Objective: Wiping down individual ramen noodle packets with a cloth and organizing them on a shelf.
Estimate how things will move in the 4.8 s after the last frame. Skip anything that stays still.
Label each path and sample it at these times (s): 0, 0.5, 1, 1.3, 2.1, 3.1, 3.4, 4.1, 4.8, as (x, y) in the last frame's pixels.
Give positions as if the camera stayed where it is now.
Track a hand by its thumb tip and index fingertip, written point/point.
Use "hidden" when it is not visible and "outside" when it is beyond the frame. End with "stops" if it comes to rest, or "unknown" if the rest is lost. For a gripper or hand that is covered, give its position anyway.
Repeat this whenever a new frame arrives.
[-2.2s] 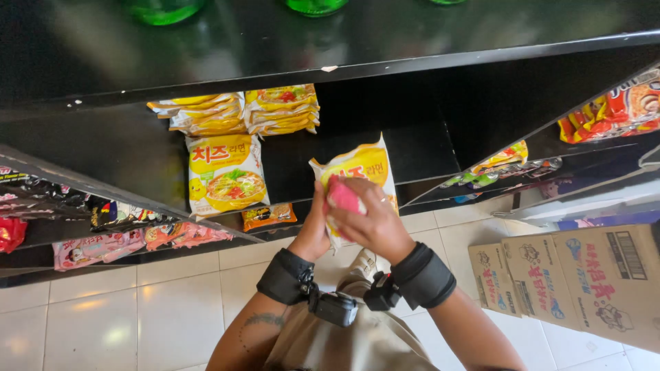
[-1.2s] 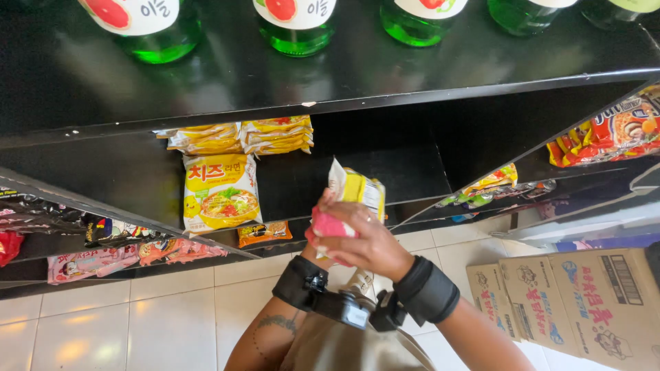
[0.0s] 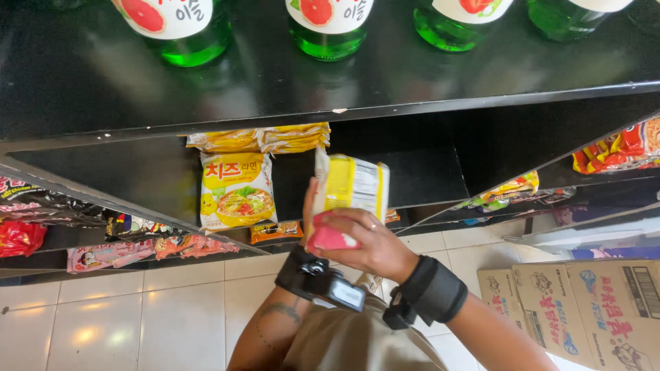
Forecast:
pink cloth: (332, 236) (319, 232) (319, 172) (302, 189) stops
yellow cheese ramen packet: (351, 196) (303, 202) (282, 220) (267, 225) (529, 233) (551, 160) (577, 164) (562, 154) (555, 156)
left hand: (313, 188)/(342, 178) (270, 191)/(300, 175) (249, 215)/(264, 196) (243, 215)/(267, 199) (506, 237)/(491, 212) (506, 197)/(512, 154) (519, 203)/(528, 149) (510, 196)/(513, 144) (505, 197)/(510, 142)
right hand: (338, 254)/(324, 243) (324, 251)/(308, 238) (311, 187)/(302, 171) (303, 199)/(300, 173) (532, 249)/(556, 211) (552, 162)/(562, 135) (537, 198)/(553, 150) (530, 194)/(531, 145) (527, 195)/(524, 144)

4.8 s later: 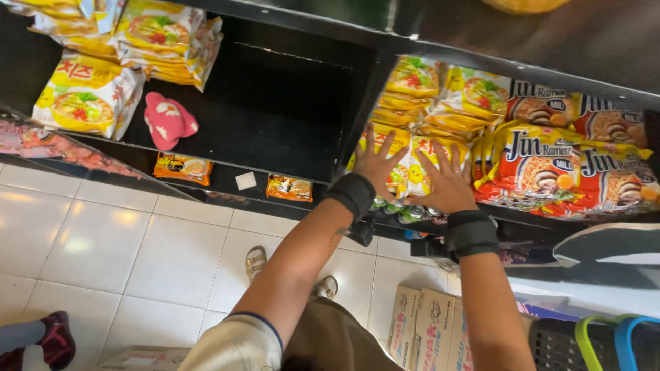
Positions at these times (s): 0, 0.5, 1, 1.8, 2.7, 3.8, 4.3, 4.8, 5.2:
pink cloth: (168, 121) (168, 121) (168, 121) (157, 114) (126, 109) (150, 123) (159, 120) (150, 126) (157, 134)
yellow cheese ramen packet: (435, 170) (424, 178) stops
yellow cheese ramen packet: (82, 94) (82, 94) (87, 97) (86, 135) (108, 159) (130, 150) (132, 156) (113, 154) (106, 152)
left hand: (390, 202)/(408, 146) (302, 215)/(312, 191) (92, 139)/(77, 122) (79, 143)/(100, 130) (113, 178)/(124, 133) (107, 133)/(148, 132) (105, 135)/(153, 134) (102, 145)/(135, 135) (116, 155)/(142, 141)
right hand: (405, 205)/(417, 151) (315, 212)/(324, 183) (133, 107)/(151, 117) (150, 125)/(154, 124) (110, 128)/(101, 108) (133, 151)/(118, 131) (142, 147)/(123, 125) (132, 149)/(116, 129) (135, 142)/(128, 123)

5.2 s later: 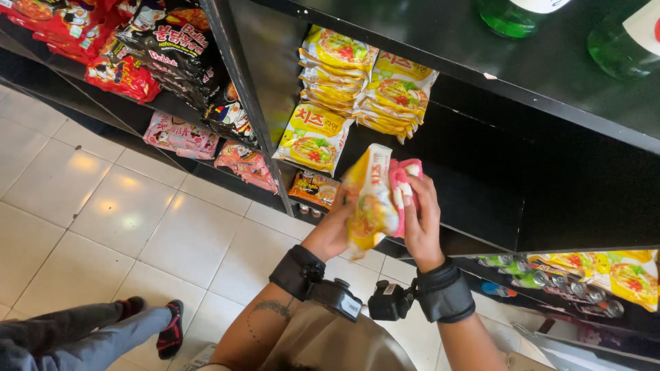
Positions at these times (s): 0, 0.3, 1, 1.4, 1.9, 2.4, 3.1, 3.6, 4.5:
pink cloth: (404, 188) (349, 224) (339, 214) (352, 216) (355, 176) (329, 152) (337, 130) stops
yellow cheese ramen packet: (370, 200) (355, 192) (356, 185) (335, 192) (324, 187) (313, 195) (385, 188) (502, 294) (564, 230)
left hand: (352, 196)/(362, 183) (344, 188)/(366, 177) (335, 194)/(355, 186) (320, 182)/(346, 177) (300, 172)/(331, 165) (293, 173)/(327, 167) (369, 194)/(368, 156) (484, 300)/(495, 271) (522, 254)/(526, 253)
right hand: (403, 198)/(402, 179) (347, 247)/(338, 233) (339, 240)/(325, 226) (347, 241)/(335, 226) (349, 206)/(339, 187) (321, 168)/(313, 152) (378, 201)/(402, 173) (508, 308)/(532, 281) (568, 226)/(611, 206)

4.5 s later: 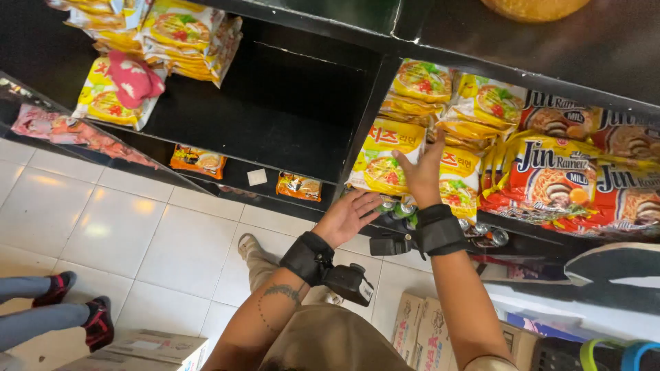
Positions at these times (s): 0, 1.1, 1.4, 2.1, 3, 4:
pink cloth: (133, 78) (133, 78) (133, 78) (163, 75) (116, 106) (145, 88)
yellow cheese ramen packet: (386, 157) (391, 177) (391, 177) hidden hidden hidden
yellow cheese ramen packet: (115, 95) (115, 95) (115, 95) (142, 89) (140, 129) (109, 101)
left hand: (358, 189)/(371, 189) (314, 194)/(322, 189) (187, 153)/(189, 145) (133, 117)/(138, 121) (165, 152)/(179, 129) (133, 131)/(150, 103)
right hand: (394, 153)/(435, 127) (397, 198)/(388, 189) (260, 166)/(241, 158) (158, 85)/(177, 66) (119, 123)/(110, 90) (149, 112)/(140, 79)

